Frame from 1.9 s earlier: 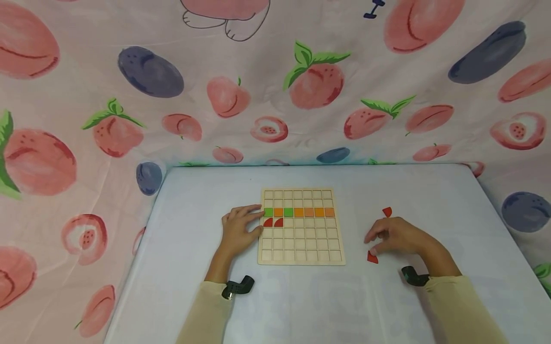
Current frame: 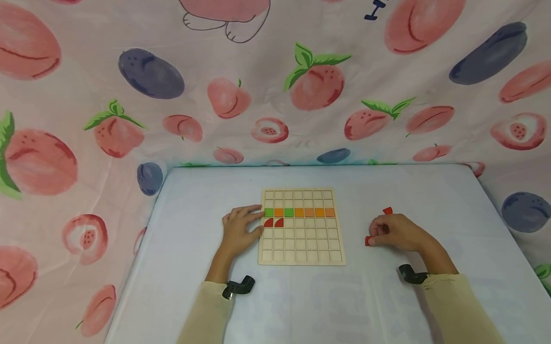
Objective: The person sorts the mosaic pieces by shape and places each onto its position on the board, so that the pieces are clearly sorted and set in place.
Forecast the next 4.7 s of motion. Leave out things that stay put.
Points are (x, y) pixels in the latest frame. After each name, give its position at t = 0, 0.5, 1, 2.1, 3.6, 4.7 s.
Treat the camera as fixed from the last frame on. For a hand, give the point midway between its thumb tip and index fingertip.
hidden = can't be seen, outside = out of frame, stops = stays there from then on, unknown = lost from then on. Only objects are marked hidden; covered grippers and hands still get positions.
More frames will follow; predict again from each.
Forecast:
red quarter-circle mosaic piece: (368, 241) (353, 232) (335, 225) (299, 220) (291, 221) (291, 224)
right hand: (372, 240) (355, 230) (337, 225) (302, 218) (294, 218) (293, 221)

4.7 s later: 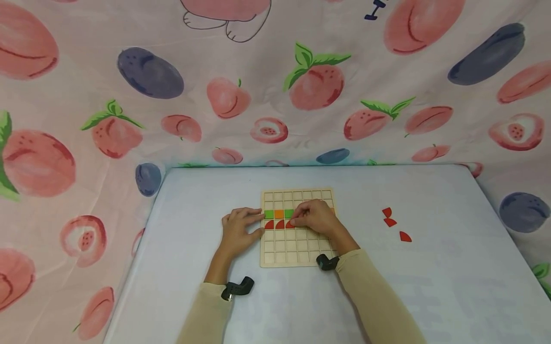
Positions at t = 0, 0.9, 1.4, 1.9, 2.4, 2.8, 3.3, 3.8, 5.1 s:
red quarter-circle mosaic piece: (405, 237) (405, 237) (405, 237) (405, 237) (405, 237) (405, 237) (405, 237) (404, 235) (380, 225)
right hand: (292, 221) (293, 222) (294, 222) (307, 218) (345, 213) (380, 219) (401, 232) (402, 236) (378, 226)

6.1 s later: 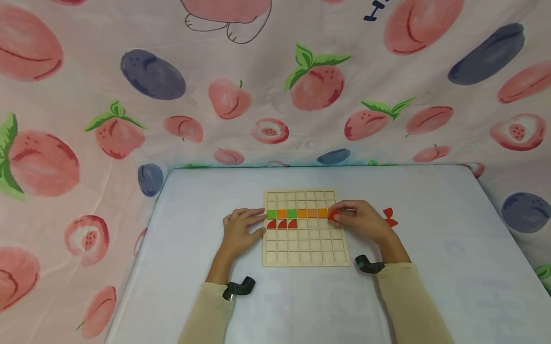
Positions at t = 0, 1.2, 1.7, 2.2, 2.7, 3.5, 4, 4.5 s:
red quarter-circle mosaic piece: (332, 217) (303, 221) stops
right hand: (332, 214) (306, 217) (306, 218) (307, 220) (307, 220) (307, 220) (311, 218) (351, 211)

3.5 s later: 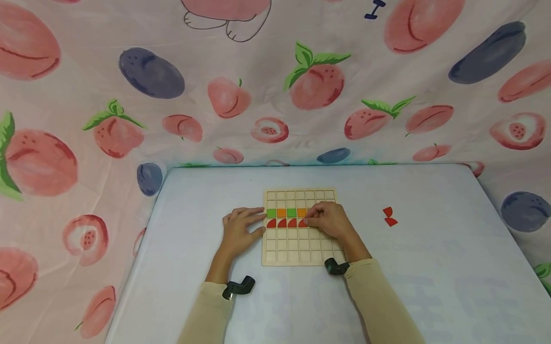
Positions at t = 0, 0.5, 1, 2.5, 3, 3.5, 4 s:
red quarter-circle mosaic piece: (391, 222) (391, 222) hidden (391, 222) (390, 221) (379, 219) (357, 217)
right hand: (307, 220) (311, 218) (351, 210) (393, 223) (392, 223) (381, 219) (359, 214)

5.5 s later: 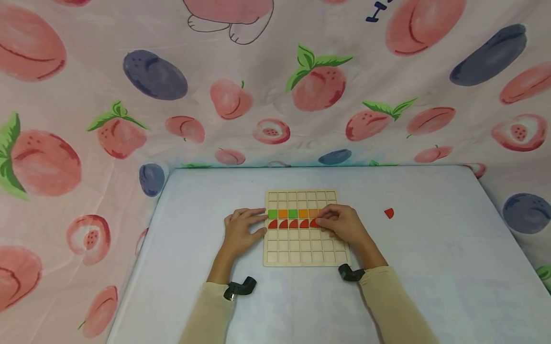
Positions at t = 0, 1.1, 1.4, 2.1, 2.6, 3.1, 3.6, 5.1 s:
right hand: (318, 219) (318, 221) (318, 221) (318, 221) (324, 222) (349, 219) (383, 208) (385, 214)

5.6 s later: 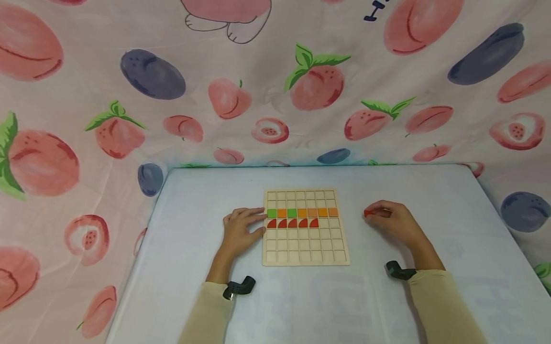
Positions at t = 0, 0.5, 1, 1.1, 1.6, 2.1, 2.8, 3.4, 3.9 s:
red quarter-circle mosaic piece: (368, 212) (353, 212) (343, 215) (340, 215) (331, 219) (325, 220) stops
right hand: (366, 214) (352, 214) (343, 213) (341, 214) (334, 216) (328, 217) stops

